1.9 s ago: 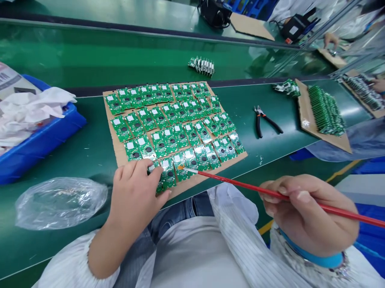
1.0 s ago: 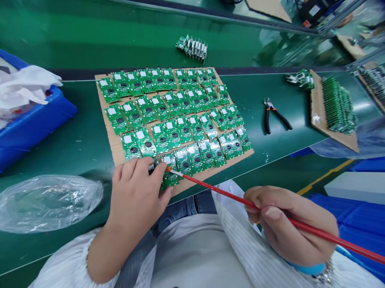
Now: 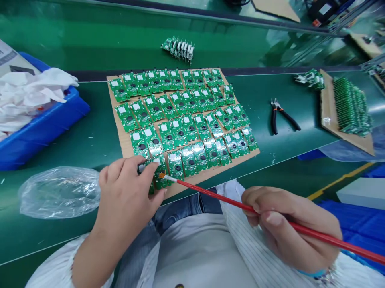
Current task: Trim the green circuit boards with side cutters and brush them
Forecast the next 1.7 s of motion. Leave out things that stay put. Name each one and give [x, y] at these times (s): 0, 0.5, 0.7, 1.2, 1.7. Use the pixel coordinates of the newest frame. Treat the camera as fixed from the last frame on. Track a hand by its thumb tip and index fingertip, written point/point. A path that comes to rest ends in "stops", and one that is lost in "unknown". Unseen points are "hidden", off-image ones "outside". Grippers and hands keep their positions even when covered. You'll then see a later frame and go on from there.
red-handled brush: [274, 218] [268, 225] [268, 225] [260, 225] [249, 240]
left hand: [157, 183]/[154, 167] [157, 182]/[154, 166] [157, 181]/[154, 165] [142, 189]/[140, 172] [142, 187]/[139, 172]
right hand: [262, 211]/[258, 218] [254, 218]/[250, 231] [258, 221]/[256, 234] [251, 220]/[247, 233] [229, 228]/[225, 244]

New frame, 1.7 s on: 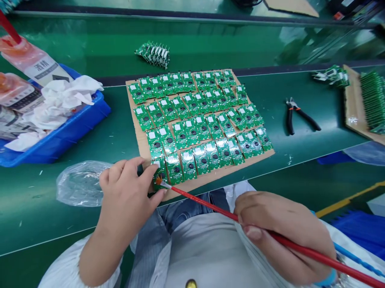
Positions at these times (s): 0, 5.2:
small stack of green circuit boards: [153, 54] [275, 97]
left hand: [156, 182]/[153, 168] [276, 95]/[308, 78]
right hand: [246, 221]/[242, 235] [328, 140]/[316, 139]

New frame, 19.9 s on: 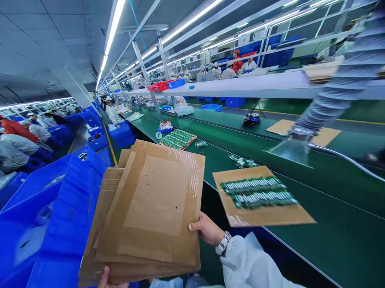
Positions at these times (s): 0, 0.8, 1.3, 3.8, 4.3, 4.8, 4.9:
stack of brown cardboard sheets: [150, 210] [125, 156] [116, 142] [141, 120] [150, 132] [146, 127] [146, 122]
left hand: [114, 256]/[107, 240] [106, 172]/[105, 168] [99, 144]/[98, 142] [141, 116]/[142, 115] unknown
right hand: [190, 232]/[184, 215] [147, 145]/[147, 145] [136, 143]/[136, 144] [149, 127]/[151, 128] [158, 129]/[160, 130] [151, 125]/[153, 127] [147, 122]/[152, 124]

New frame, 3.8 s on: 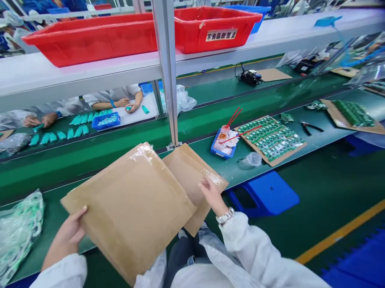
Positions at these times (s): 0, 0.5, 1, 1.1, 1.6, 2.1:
stack of brown cardboard sheets: [137, 208] [189, 193] [190, 195] [181, 184] [197, 189] [176, 170]
right hand: [200, 183]/[199, 180] [203, 165]/[204, 164] [211, 172]/[208, 171] [218, 174]/[213, 167] [225, 166]/[216, 155] [211, 164]/[207, 161]

